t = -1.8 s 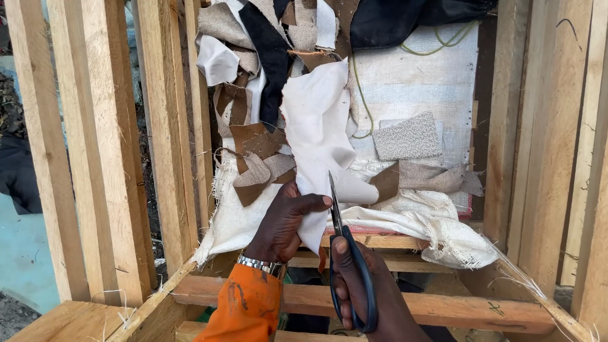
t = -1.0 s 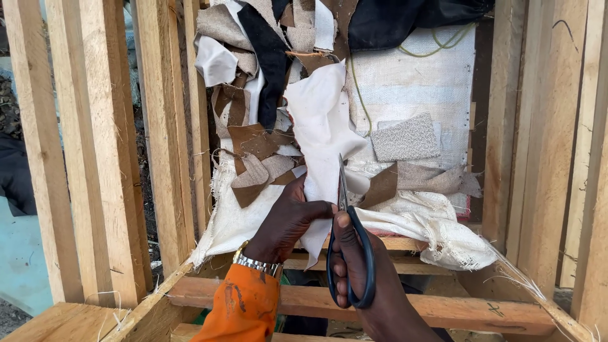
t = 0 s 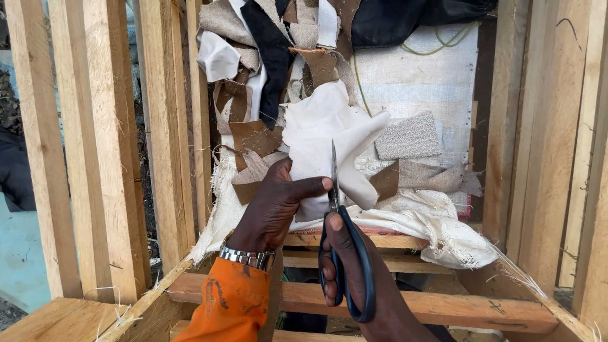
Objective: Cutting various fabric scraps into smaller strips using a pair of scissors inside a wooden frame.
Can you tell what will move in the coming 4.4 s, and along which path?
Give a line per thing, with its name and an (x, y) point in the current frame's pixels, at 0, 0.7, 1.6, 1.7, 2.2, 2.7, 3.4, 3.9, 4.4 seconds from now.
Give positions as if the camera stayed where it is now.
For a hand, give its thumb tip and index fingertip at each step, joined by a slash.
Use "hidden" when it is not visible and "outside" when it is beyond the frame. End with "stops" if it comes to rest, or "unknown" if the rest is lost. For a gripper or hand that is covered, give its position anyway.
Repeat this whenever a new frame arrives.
blue-handled scissors: (339, 223) (336, 226) (332, 233) (328, 236) (330, 231) (334, 228) (345, 228) (323, 236) (328, 226)
large orange fabric scrap with white backing: (328, 143) (324, 146) (335, 145) (330, 150) (330, 151) (331, 161) (339, 161) (341, 156) (330, 151)
left hand: (333, 181)/(328, 160) (319, 206)/(328, 177) (312, 155)/(321, 154) (315, 167)/(317, 155) (323, 190)/(326, 162) (313, 208)/(323, 165) (334, 204)/(337, 151) (297, 147)/(301, 178) (319, 175)/(322, 150)
right hand: (334, 217)/(322, 248) (336, 215)/(320, 255) (318, 232)/(317, 250) (313, 231)/(313, 253) (326, 221)/(319, 259) (335, 215)/(317, 255) (362, 208)/(328, 250) (305, 235)/(319, 257) (320, 222)/(319, 253)

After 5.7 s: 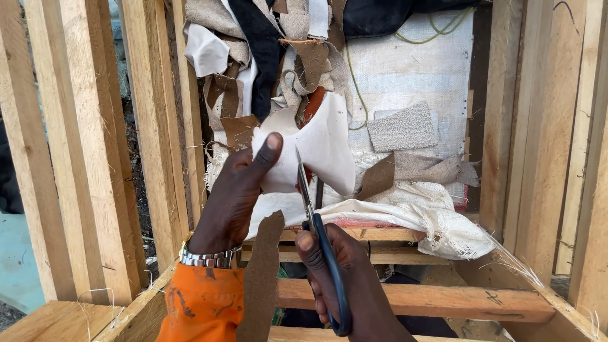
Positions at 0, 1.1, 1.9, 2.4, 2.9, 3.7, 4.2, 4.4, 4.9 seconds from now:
large orange fabric scrap with white backing: (315, 144) (308, 145) (314, 139) (300, 134) (300, 133) (306, 119) (315, 130) (316, 127) (333, 132)
left hand: (284, 144)/(297, 169) (310, 196)/(315, 161) (289, 157)/(303, 154) (295, 175)/(301, 152) (299, 183)/(304, 146) (287, 156)/(293, 134) (305, 185)/(308, 158) (302, 186)/(307, 153) (311, 196)/(314, 134)
right hand: (319, 224)/(315, 258) (318, 225)/(305, 260) (318, 222)/(316, 253) (304, 231)/(301, 258) (308, 230)/(305, 256) (306, 224)/(300, 248) (306, 227)/(300, 249) (304, 228)/(297, 251) (316, 228)/(311, 256)

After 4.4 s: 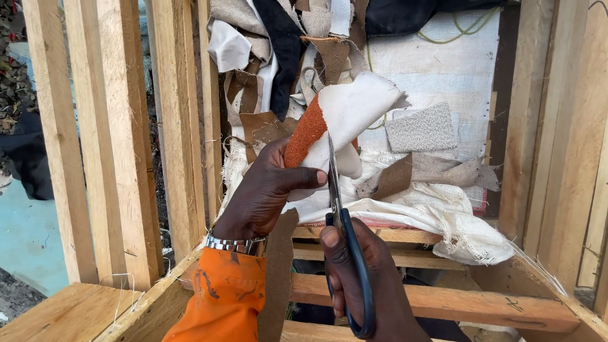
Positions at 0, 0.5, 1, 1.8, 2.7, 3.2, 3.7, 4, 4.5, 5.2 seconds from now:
blue-handled scissors: (342, 226) (348, 221) (349, 218) (360, 211) (374, 197) (375, 189) (373, 183) (367, 185) (368, 194) (401, 169)
large orange fabric scrap with white backing: (345, 119) (360, 125) (364, 133) (363, 118) (365, 108) (364, 101) (356, 98) (354, 106) (352, 118) (385, 105)
left hand: (329, 177)/(334, 145) (338, 186)/(341, 127) (335, 183)/(340, 124) (330, 194)/(354, 146) (318, 198)/(330, 163) (316, 195)/(321, 165) (316, 191)/(336, 181) (322, 196)/(336, 212) (321, 211)/(336, 225) (288, 47)/(288, 55)
right hand: (328, 219)/(319, 242) (340, 219)/(333, 248) (355, 215)/(329, 242) (357, 209)/(345, 238) (367, 199)/(361, 227) (364, 198)/(356, 181) (356, 208)/(363, 210) (358, 207)/(367, 217) (360, 207)/(364, 217) (374, 191)/(406, 192)

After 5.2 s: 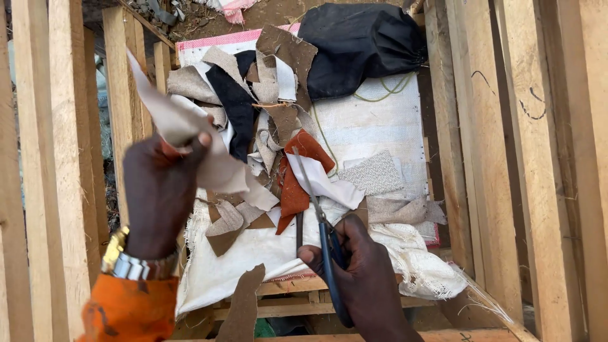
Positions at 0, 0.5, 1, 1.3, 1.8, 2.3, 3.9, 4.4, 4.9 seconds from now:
blue-handled scissors: (325, 231) (359, 217) (363, 218) (357, 215) (359, 216) (360, 217) (323, 249) (299, 265) (299, 267)
large orange fabric scrap with white backing: (312, 178) (312, 178) (312, 178) (323, 160) (311, 175) (305, 174) (310, 130) (304, 135) (295, 151)
narrow orange fabric strip with white backing: (195, 138) (229, 122) (286, 147) stops
left hand: (212, 140)/(212, 147) (235, 126)/(212, 130) (314, 217)/(309, 181) (335, 182)/(328, 147) (298, 216)/(296, 217) (322, 208)/(317, 201) (304, 193)/(292, 190) (277, 214)/(265, 190) (275, 220)/(271, 192)
right hand: (304, 253)/(331, 252) (338, 230)/(371, 239) (344, 229)/(380, 239) (343, 221)/(376, 229) (351, 219)/(375, 224) (352, 213)/(368, 214) (308, 250)/(307, 227) (295, 262)/(272, 240) unknown

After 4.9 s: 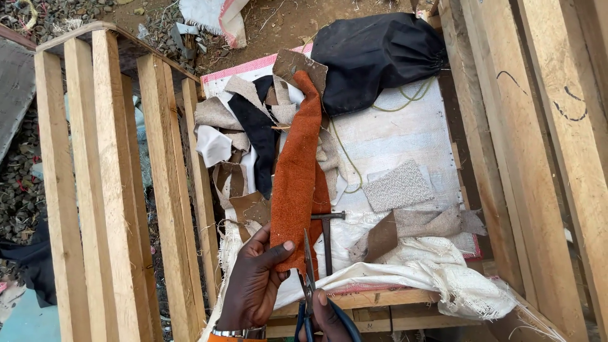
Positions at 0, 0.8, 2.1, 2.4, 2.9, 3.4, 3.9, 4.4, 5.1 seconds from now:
blue-handled scissors: (322, 288) (324, 291) (337, 276) (342, 270) (340, 268) (321, 287) (320, 285) (326, 286) (325, 289)
large orange fabric scrap with white backing: (296, 185) (311, 196) (317, 208) (315, 211) (314, 212) (297, 201) (297, 211) (306, 212) (300, 217)
left hand: (293, 243)/(289, 214) (310, 254)/(310, 217) (313, 277)/(312, 215) (318, 279)/(317, 215) (317, 261)/(314, 218) (305, 243)/(305, 223) (306, 247)/(305, 209) (318, 256)/(316, 221) (306, 252)/(305, 216)

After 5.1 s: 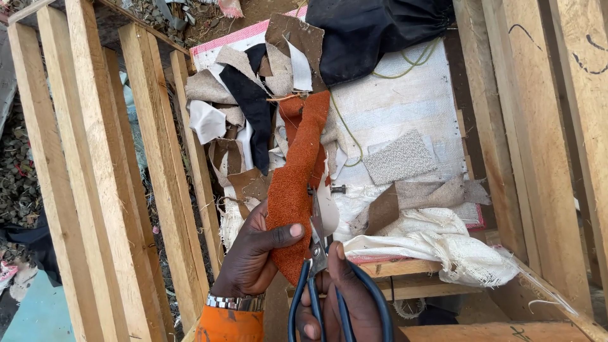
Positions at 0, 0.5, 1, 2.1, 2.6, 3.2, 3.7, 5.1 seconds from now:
blue-handled scissors: (323, 266) (337, 259) (351, 248) (320, 258) (328, 255) (319, 260) (302, 274) (310, 265)
large orange fabric scrap with white backing: (295, 192) (317, 192) (325, 198) (291, 190) (297, 202) (298, 188) (270, 203) (279, 195)
left hand: (302, 228)/(301, 192) (323, 240)/(321, 187) (327, 241)/(334, 210) (295, 210)/(295, 172) (302, 226)/(300, 171) (262, 198)/(299, 191) (264, 205)/(282, 192) (249, 192)/(282, 190)
right hand: (338, 247)/(301, 302) (353, 246)/(316, 288) (354, 240)/(335, 294) (324, 259)/(312, 304) (336, 248)/(317, 309) (301, 277)/(309, 293) (298, 288)/(299, 322) (301, 272)/(305, 298)

